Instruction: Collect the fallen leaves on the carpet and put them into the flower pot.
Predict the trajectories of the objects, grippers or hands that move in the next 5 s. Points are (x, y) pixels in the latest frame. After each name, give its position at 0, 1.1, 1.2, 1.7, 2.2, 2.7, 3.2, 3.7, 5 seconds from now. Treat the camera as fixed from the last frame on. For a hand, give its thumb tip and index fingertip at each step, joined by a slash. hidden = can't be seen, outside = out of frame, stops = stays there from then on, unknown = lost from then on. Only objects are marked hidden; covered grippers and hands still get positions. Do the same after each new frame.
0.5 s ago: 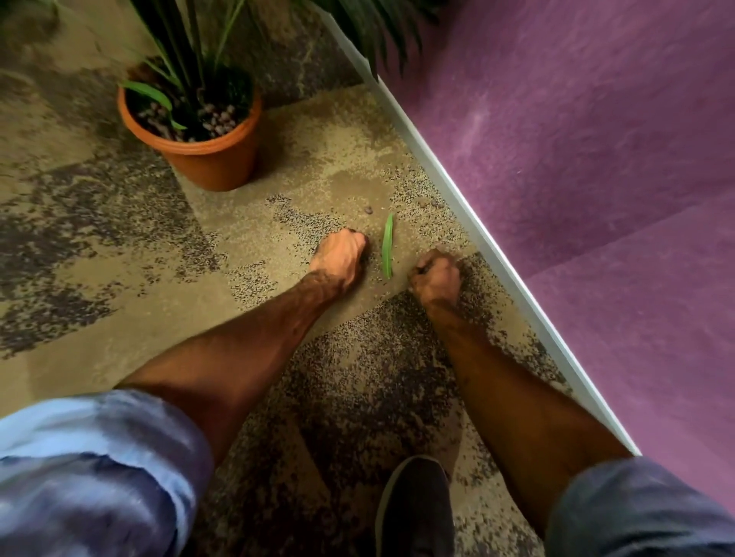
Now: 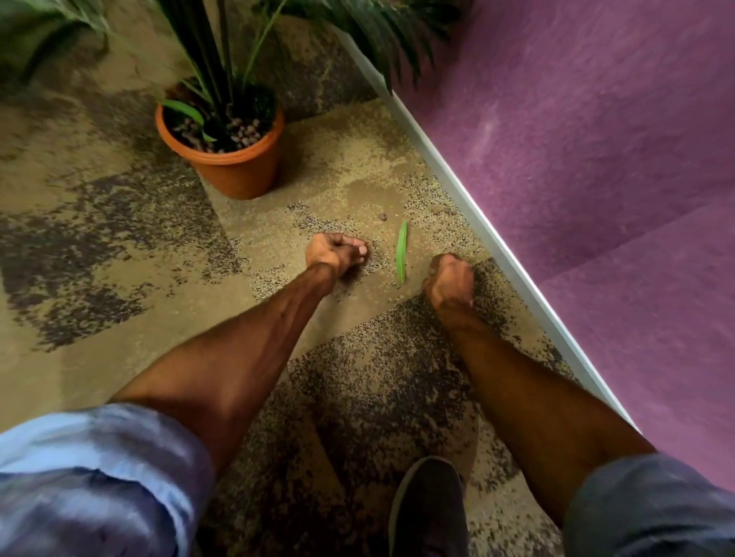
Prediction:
long narrow green leaf: (401, 250) (401, 250) (401, 250) (401, 250) (401, 250) (407, 240) (403, 203) (400, 217) (180, 193)
left hand: (364, 255)/(360, 250) (172, 128)/(172, 129) (176, 115)/(174, 122) (147, 100)/(158, 114) (363, 195)/(372, 209) (408, 252)/(390, 239) (393, 207)/(383, 195) (386, 220)/(387, 216) (181, 205)/(181, 205)
right hand: (438, 269)/(437, 271) (224, 141)/(226, 128) (228, 129)/(225, 118) (269, 117)/(255, 115) (439, 201)/(433, 197) (454, 222)/(451, 208) (443, 212)/(438, 209) (447, 206)/(447, 199) (289, 233)/(282, 232)

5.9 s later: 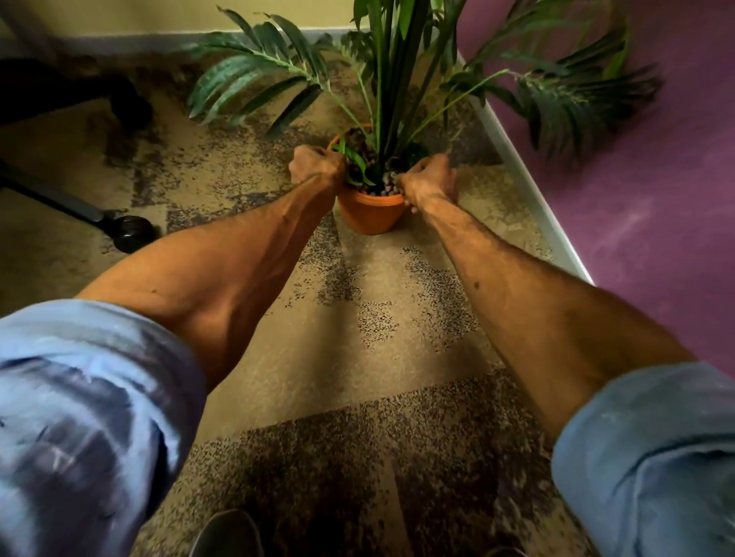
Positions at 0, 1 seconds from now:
long narrow green leaf: (342, 149) (361, 164)
left hand: (338, 154)/(331, 156) (326, 142)/(324, 146)
right hand: (397, 174)/(409, 175) (411, 169)/(409, 167)

